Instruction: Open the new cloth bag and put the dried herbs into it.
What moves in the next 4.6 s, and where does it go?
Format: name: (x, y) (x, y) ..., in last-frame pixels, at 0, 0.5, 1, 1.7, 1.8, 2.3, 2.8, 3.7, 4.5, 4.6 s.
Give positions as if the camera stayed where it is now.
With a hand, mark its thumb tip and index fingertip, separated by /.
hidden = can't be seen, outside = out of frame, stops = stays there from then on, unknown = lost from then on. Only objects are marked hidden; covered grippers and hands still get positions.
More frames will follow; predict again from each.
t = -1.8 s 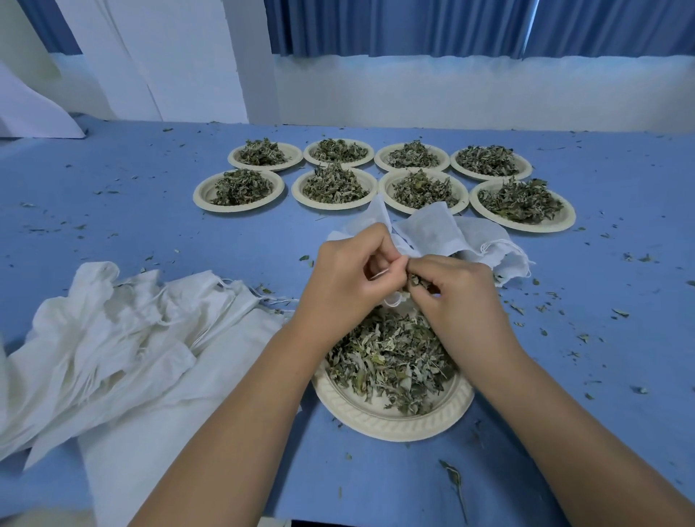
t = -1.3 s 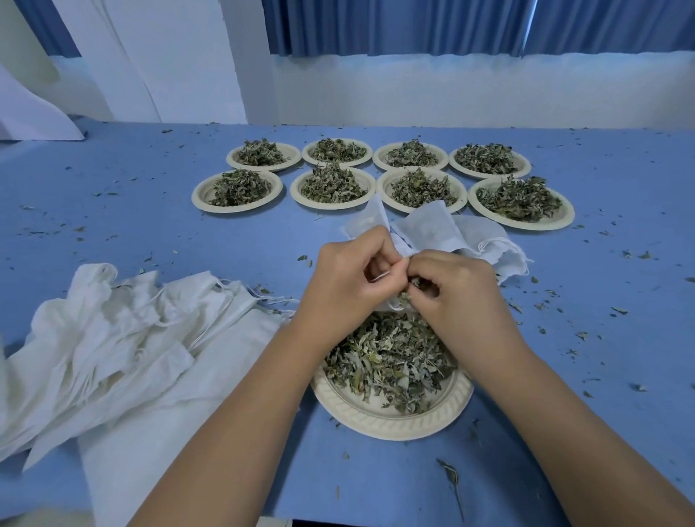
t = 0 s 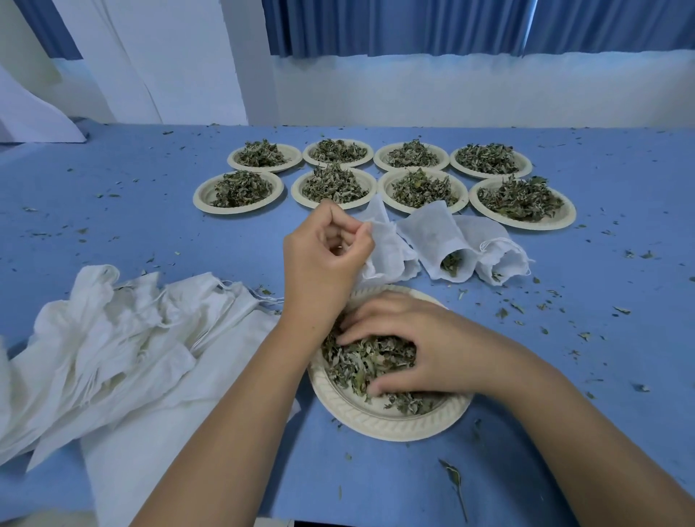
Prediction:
white cloth drawstring bag: (371, 252) (372, 252) (391, 272) (387, 264) (388, 264) (372, 254) (373, 254) (391, 274) (393, 270) (395, 269)
bunch of dried green herbs: (378, 359) (387, 353) (413, 272) (394, 279) (393, 282) (380, 359) (379, 351) (412, 276) (379, 357) (379, 357)
left hand: (365, 227)/(357, 237) (362, 224)/(356, 236) (398, 250)/(388, 258) (391, 244)/(381, 254) (389, 240)/(380, 249) (360, 222)/(354, 234) (358, 221)/(353, 234) (400, 248)/(392, 256) (393, 241)/(382, 250) (396, 244)/(385, 252)
right hand: (360, 387)/(337, 346) (383, 334)/(366, 324) (405, 276)/(399, 257) (394, 285)/(401, 260) (395, 276)/(402, 266) (377, 315)/(413, 360) (384, 361)/(369, 338) (393, 284)/(397, 267) (409, 265)/(392, 292) (388, 286)/(387, 323)

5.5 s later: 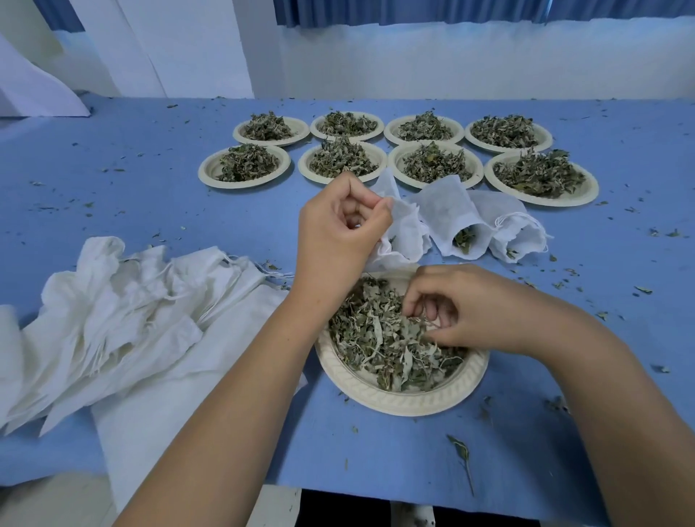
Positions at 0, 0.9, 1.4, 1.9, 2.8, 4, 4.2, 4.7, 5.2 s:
white cloth drawstring bag: (391, 233) (392, 233) (398, 239) (400, 243) (391, 237) (402, 239) (410, 242) (364, 216) (366, 217)
bunch of dried green herbs: (389, 337) (390, 338) (426, 256) (415, 254) (408, 247) (389, 341) (389, 341) (378, 340) (401, 320)
left hand: (384, 199)/(375, 213) (384, 200)/(375, 212) (399, 211)/(390, 220) (405, 209)/(394, 219) (391, 204)/(386, 211) (399, 207)/(387, 217) (410, 215)/(399, 225) (342, 173)/(337, 192) (342, 173)/(337, 193)
right hand: (413, 333)/(399, 317) (385, 348)/(374, 327) (429, 239)/(428, 196) (421, 232)/(416, 224) (398, 275)/(403, 246) (444, 221)/(416, 250) (389, 265)/(386, 296) (361, 339)/(346, 309) (389, 317)/(379, 305)

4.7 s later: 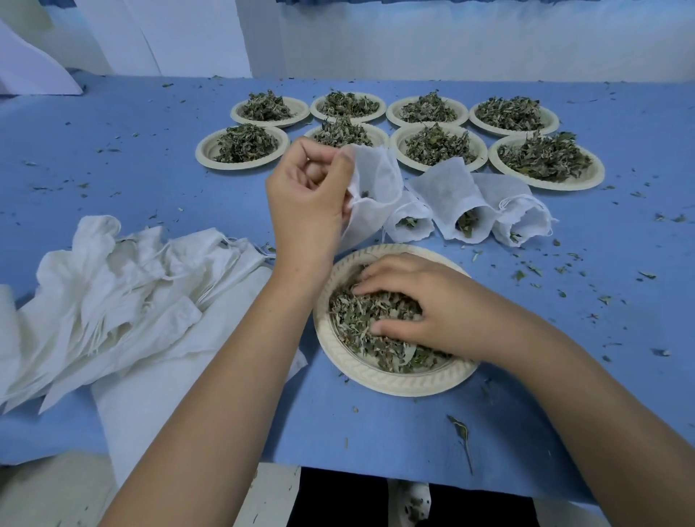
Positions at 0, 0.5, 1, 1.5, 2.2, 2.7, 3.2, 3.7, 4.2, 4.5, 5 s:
white cloth drawstring bag: (367, 196) (369, 196) (370, 197) (385, 200) (406, 228) (409, 232) (405, 228) (406, 227) (412, 227) (414, 230) (397, 215)
bunch of dried green herbs: (380, 322) (403, 303) (405, 293) (419, 229) (435, 234) (429, 240) (425, 231) (416, 232) (396, 327) stops
left hand: (345, 151)/(339, 170) (345, 151)/(339, 170) (346, 154)/(341, 174) (366, 166)/(359, 179) (418, 204)/(408, 211) (419, 207)/(409, 212) (416, 200)/(405, 206) (415, 199)/(406, 207) (417, 202)/(408, 209) (417, 205)/(410, 208) (387, 179)/(378, 191)
right hand: (363, 321)/(348, 291) (391, 300)/(380, 288) (386, 300)/(377, 281) (414, 239)/(415, 206) (436, 240)/(410, 215) (430, 254)/(432, 241) (428, 246)/(434, 238) (424, 240)/(420, 244) (437, 244)/(410, 269) (442, 260)/(414, 285) (434, 267)/(414, 288)

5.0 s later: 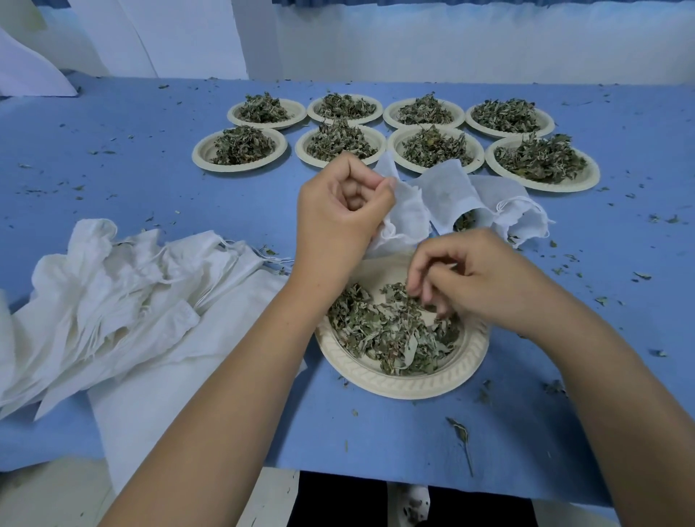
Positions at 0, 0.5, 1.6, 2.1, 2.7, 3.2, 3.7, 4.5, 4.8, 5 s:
white cloth drawstring bag: (395, 217) (395, 215) (406, 231) (402, 227) (394, 213) (395, 212) (395, 212) (401, 224) (402, 227) (397, 220)
bunch of dried green herbs: (393, 328) (399, 322) (417, 237) (422, 232) (394, 331) (394, 331) (401, 311) (432, 223) (428, 216) (425, 231)
left hand: (385, 182)/(376, 194) (385, 181)/(376, 195) (417, 201)/(407, 208) (412, 198)/(404, 208) (384, 181)/(377, 194) (378, 178)/(373, 192) (377, 178)/(372, 192) (396, 199)/(393, 207) (408, 194)/(397, 206) (390, 184)/(383, 197)
right hand: (432, 269)/(413, 291) (414, 309)/(386, 308) (421, 242)/(418, 248) (404, 239)/(418, 224) (414, 227)/(409, 222) (420, 245)/(438, 329) (398, 331)/(374, 299) (434, 218)/(456, 200) (420, 234)/(405, 228) (409, 258)/(401, 224)

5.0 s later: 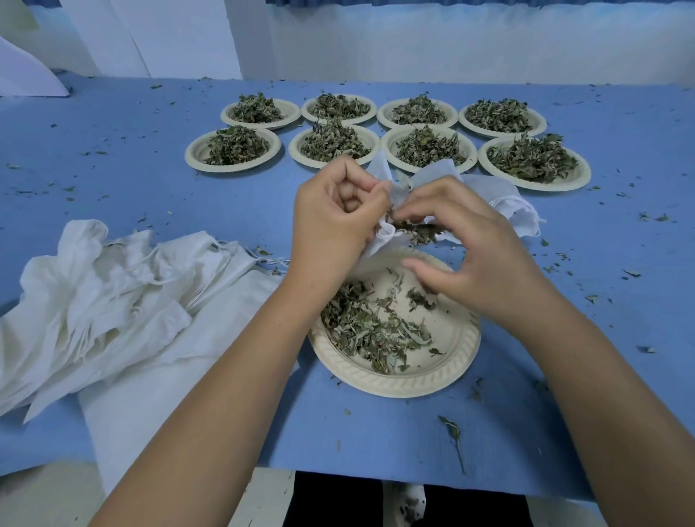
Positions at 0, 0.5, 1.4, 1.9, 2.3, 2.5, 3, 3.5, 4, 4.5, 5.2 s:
white cloth drawstring bag: (389, 219) (399, 231) (384, 214) (384, 212) (390, 217) (400, 228) (391, 218) (391, 217) (386, 218) (378, 208) (379, 212)
bunch of dried green herbs: (417, 230) (373, 325) (373, 325) (378, 325) (406, 273) (437, 206) (400, 216) (367, 328) (367, 328) (378, 320) (401, 260)
left hand: (382, 184)/(374, 197) (407, 202)/(399, 210) (366, 174)/(360, 191) (366, 173)/(357, 191) (376, 187)/(371, 197) (404, 202)/(393, 211) (387, 182)/(377, 197) (386, 184)/(379, 197) (384, 184)/(377, 195) (360, 169)/(353, 186) (364, 173)/(358, 188)
right hand: (401, 257)/(393, 223) (405, 241)/(399, 243) (400, 310)/(388, 292) (400, 357)/(366, 317) (405, 281)/(397, 261) (429, 224)/(452, 191) (412, 217)/(417, 197) (391, 249)/(398, 244) (406, 236)/(403, 242) (381, 363)/(352, 326) (409, 261)/(402, 243)

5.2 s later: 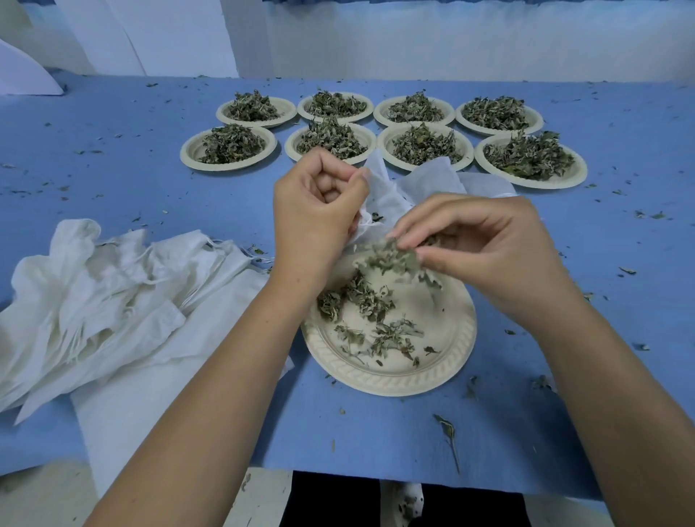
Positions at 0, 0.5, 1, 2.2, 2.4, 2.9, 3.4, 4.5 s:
white cloth drawstring bag: (374, 211) (386, 226) (382, 228) (395, 226) (395, 230) (379, 210) (379, 212) (383, 224)
bunch of dried green herbs: (395, 259) (407, 234) (404, 231) (371, 318) (371, 318) (354, 316) (361, 332) (406, 234)
left hand: (359, 171)/(352, 186) (394, 193)/(382, 205) (391, 194)/(382, 205) (400, 198)/(390, 207) (396, 196)/(387, 205) (363, 169)/(356, 185) (364, 171)/(355, 186) (390, 186)/(381, 198)
right hand: (402, 259)/(395, 242) (404, 235)/(394, 223) (400, 230)/(402, 216) (376, 259)/(378, 260) (370, 267)/(371, 266) (333, 352)/(317, 293) (354, 342)/(338, 337) (391, 247)/(390, 218)

